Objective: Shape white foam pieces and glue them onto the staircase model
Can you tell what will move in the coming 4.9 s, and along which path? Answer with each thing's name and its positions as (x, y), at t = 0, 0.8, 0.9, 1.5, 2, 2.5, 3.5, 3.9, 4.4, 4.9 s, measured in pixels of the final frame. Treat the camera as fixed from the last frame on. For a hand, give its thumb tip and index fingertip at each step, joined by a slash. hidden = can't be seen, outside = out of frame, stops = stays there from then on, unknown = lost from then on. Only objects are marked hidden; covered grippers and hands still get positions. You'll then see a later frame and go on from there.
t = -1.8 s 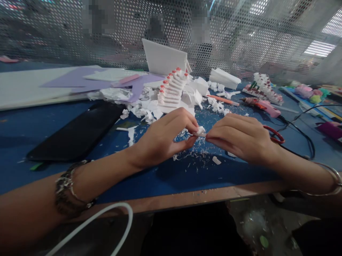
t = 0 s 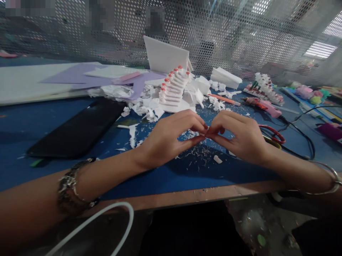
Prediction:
small white foam flower piece: (205, 133) (203, 127) (204, 128) (201, 120) (197, 111) (202, 104) (203, 95) (203, 99) (189, 133) (189, 133)
scissors with red and yellow handles: (271, 137) (271, 137) (271, 137) (271, 137) (256, 129) (250, 112) (228, 121) (236, 107) (243, 124) (250, 128)
left hand: (203, 137)/(204, 135) (200, 129)/(200, 114) (201, 130)/(201, 114) (200, 126)/(194, 124) (194, 115)/(193, 115) (200, 109)/(199, 110) (203, 102)/(201, 105) (205, 102)/(201, 103) (188, 139)/(195, 136) (189, 136)/(195, 136)
right hand: (210, 135)/(211, 135) (203, 139)/(203, 123) (204, 136)/(204, 124) (245, 117)/(243, 107) (262, 134)/(264, 133) (237, 123)/(240, 124) (216, 127)/(225, 126) (226, 112)/(236, 123) (243, 125)/(256, 129) (233, 123)/(241, 124)

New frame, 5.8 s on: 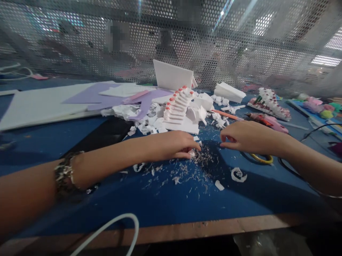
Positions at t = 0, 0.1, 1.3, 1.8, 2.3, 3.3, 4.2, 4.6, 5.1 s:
orange marker pen: (228, 115) (228, 115) (228, 115) (228, 115) (228, 115) (224, 113) (226, 118) (226, 124) (225, 137)
curled white scrap strip: (238, 175) (238, 175) (219, 137) (215, 136) stops
left hand: (192, 157)/(198, 155) (192, 157)/(195, 157) (170, 136)/(173, 132) (163, 138)/(162, 142) (171, 145)/(168, 149) (184, 159)/(177, 161) (185, 164)/(179, 167) (182, 160)/(186, 165) (184, 163)/(194, 161)
right hand: (221, 145)/(228, 145) (224, 146)/(230, 146) (235, 142)/(227, 134) (259, 118)/(262, 119) (239, 121)/(239, 125) (228, 120)/(229, 116) (220, 132)/(225, 121) (226, 117)/(212, 125) (210, 145)/(207, 147)

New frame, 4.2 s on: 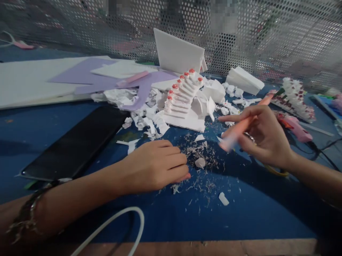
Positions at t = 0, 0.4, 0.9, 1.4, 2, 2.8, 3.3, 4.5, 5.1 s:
orange marker pen: (246, 123) (244, 129) (239, 146) (241, 145) (241, 147) (243, 150) (243, 151) (241, 150) (243, 147)
left hand: (187, 172)/(180, 173) (183, 167)/(187, 170) (185, 169)/(197, 167) (189, 186)/(199, 171) (193, 169)/(199, 159) (198, 167)/(196, 165) (197, 167)/(194, 165) (198, 168)/(196, 166) (198, 162)/(198, 165)
right hand: (233, 138)/(243, 126) (245, 121)/(224, 128) (219, 153)/(214, 155) (218, 152)/(217, 155) (219, 155)/(216, 159) (219, 154)/(217, 160) (218, 158)/(215, 161) (219, 158)/(215, 161) (220, 154)/(219, 158)

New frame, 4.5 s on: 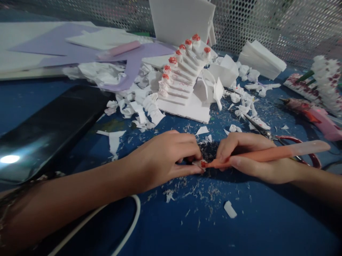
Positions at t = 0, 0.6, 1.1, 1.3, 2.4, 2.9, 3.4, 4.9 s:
orange marker pen: (267, 155) (271, 152) (272, 153) (273, 153) (273, 146) (272, 145) (272, 146) (266, 142)
left hand: (200, 170)/(197, 166) (200, 163)/(199, 166) (201, 163)/(199, 167) (200, 163)/(199, 167) (197, 164)/(192, 171) stops
right hand: (229, 161)/(224, 165) (232, 156)/(230, 161) (232, 157)/(231, 162) (232, 156)/(230, 162) (231, 149)/(232, 156) (231, 151)/(234, 158) (232, 145)/(233, 152) (230, 145)/(234, 154)

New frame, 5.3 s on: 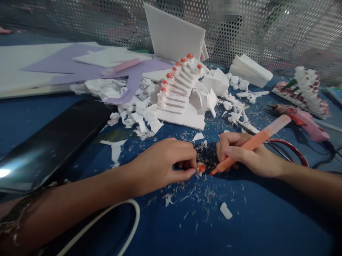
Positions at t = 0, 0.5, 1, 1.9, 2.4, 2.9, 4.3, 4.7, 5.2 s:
orange marker pen: (251, 144) (251, 144) (250, 146) (250, 147) (252, 148) (252, 148) (252, 152) (253, 150) (250, 144)
left hand: (193, 169)/(189, 175) (194, 168)/(189, 173) (196, 169)/(192, 176) (197, 168)/(196, 173) (197, 168)/(198, 171) (197, 167)/(197, 171) (196, 168)/(195, 173) (196, 168)/(196, 173) (193, 167)/(200, 168)
right hand: (221, 148)/(226, 158) (222, 148)/(225, 158) (221, 147)/(223, 156) (221, 150)/(223, 160) (221, 153)/(223, 163) (221, 153)/(221, 162) (221, 158)/(223, 166) (222, 153)/(224, 162) (225, 147)/(229, 160)

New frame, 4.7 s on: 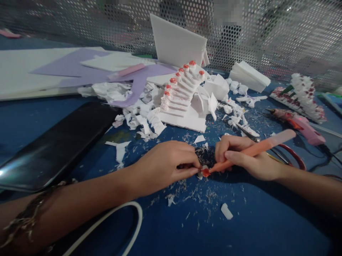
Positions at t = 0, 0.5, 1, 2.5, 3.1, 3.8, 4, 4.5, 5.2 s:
small white foam flower piece: (205, 172) (204, 172) (204, 173) (202, 167) (209, 154) (209, 146) (212, 146) (216, 149) (216, 150)
orange marker pen: (252, 151) (250, 146) (248, 148) (258, 166) stops
pink hot glue gun: (302, 126) (302, 126) (302, 126) (305, 124) (301, 122) (284, 121) (277, 120) (266, 126) (265, 127)
left hand: (198, 169)/(198, 174) (195, 168)/(201, 169) (91, 130)/(81, 95) (206, 174)/(210, 170) (212, 155)/(215, 151) (207, 143)/(211, 141) (208, 145)/(211, 140) (211, 148)/(214, 142) (213, 146)/(219, 147)
right hand: (223, 154)/(225, 163) (226, 148)/(229, 161) (225, 150)/(229, 161) (307, 127)/(310, 131) (299, 127)/(305, 125) unknown

